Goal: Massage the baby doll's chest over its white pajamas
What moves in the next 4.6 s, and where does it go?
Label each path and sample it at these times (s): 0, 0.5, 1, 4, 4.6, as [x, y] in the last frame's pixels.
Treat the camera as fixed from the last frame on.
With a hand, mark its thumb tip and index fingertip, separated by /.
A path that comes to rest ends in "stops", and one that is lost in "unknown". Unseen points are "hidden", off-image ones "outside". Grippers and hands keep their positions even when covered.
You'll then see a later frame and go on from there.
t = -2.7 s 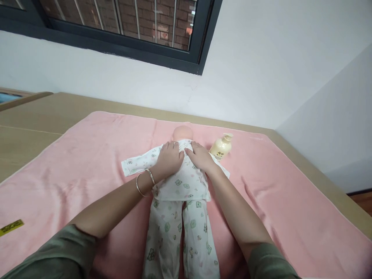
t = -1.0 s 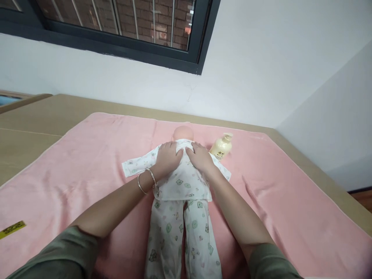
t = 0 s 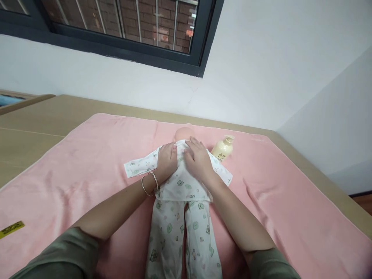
left hand: [175, 144]/[179, 148] [174, 142]/[179, 144] [204, 121]/[215, 128] [161, 175]/[196, 147] [202, 182]/[205, 149]
right hand: [184, 150]/[182, 142] [177, 159]/[174, 148] [226, 146]/[228, 132] [148, 256]/[182, 178] [205, 177]/[227, 138]

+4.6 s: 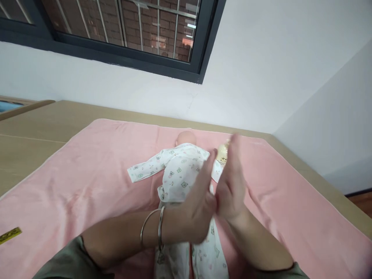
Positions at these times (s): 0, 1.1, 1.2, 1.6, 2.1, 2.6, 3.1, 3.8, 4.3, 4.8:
left hand: [216, 187]/[213, 154] [180, 145]/[184, 150] [179, 145]/[184, 150] [179, 145]/[184, 150] [180, 147]/[183, 146] [183, 150]/[184, 150] [187, 153]/[182, 152] stops
right hand: [216, 182]/[236, 144] [186, 156]/[188, 146] [184, 161]/[188, 149] [186, 156]/[188, 146] [185, 157]/[188, 147] [196, 152]/[194, 155] [193, 156]/[195, 151] [192, 154]/[193, 153] [192, 156]/[194, 153] [192, 153]/[192, 151]

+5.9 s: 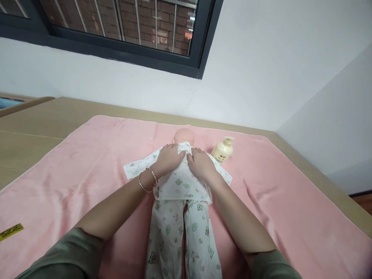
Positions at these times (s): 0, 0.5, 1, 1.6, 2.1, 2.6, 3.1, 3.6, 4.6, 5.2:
left hand: [184, 150]/[179, 150] [185, 154]/[181, 151] [182, 150]/[178, 149] [182, 150]/[179, 150] [184, 155]/[179, 150] [185, 155]/[180, 149] [182, 149]/[177, 152] [182, 149]/[178, 150] [183, 158]/[182, 157] [172, 143]/[174, 144]
right hand: [188, 153]/[189, 151] [189, 150]/[191, 146] [187, 150]/[192, 146] [187, 152]/[189, 150] [190, 150]/[191, 147] [189, 150]/[190, 147] [187, 155]/[187, 150] [188, 149]/[190, 146] [189, 157]/[189, 152] [178, 157]/[179, 145]

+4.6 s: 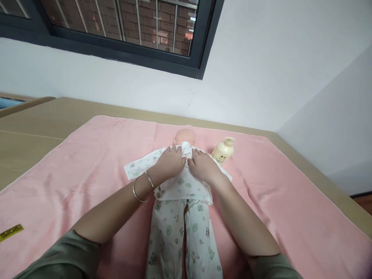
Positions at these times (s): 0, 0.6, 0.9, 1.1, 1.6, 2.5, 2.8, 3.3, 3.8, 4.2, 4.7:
left hand: [184, 158]/[183, 157] [173, 144]/[175, 144] [176, 144]/[174, 134] [177, 140]/[169, 121] [193, 134]/[201, 139] [198, 133]/[216, 133] [174, 137]/[160, 112] unknown
right hand: [190, 157]/[190, 152] [179, 158]/[179, 146] [178, 159]/[178, 147] [178, 159]/[178, 146] [230, 140]/[229, 123] [203, 151]/[202, 129] [179, 240]/[185, 157] [171, 268]/[190, 176] [183, 278]/[192, 181] [188, 158]/[186, 138] [180, 162]/[181, 151]

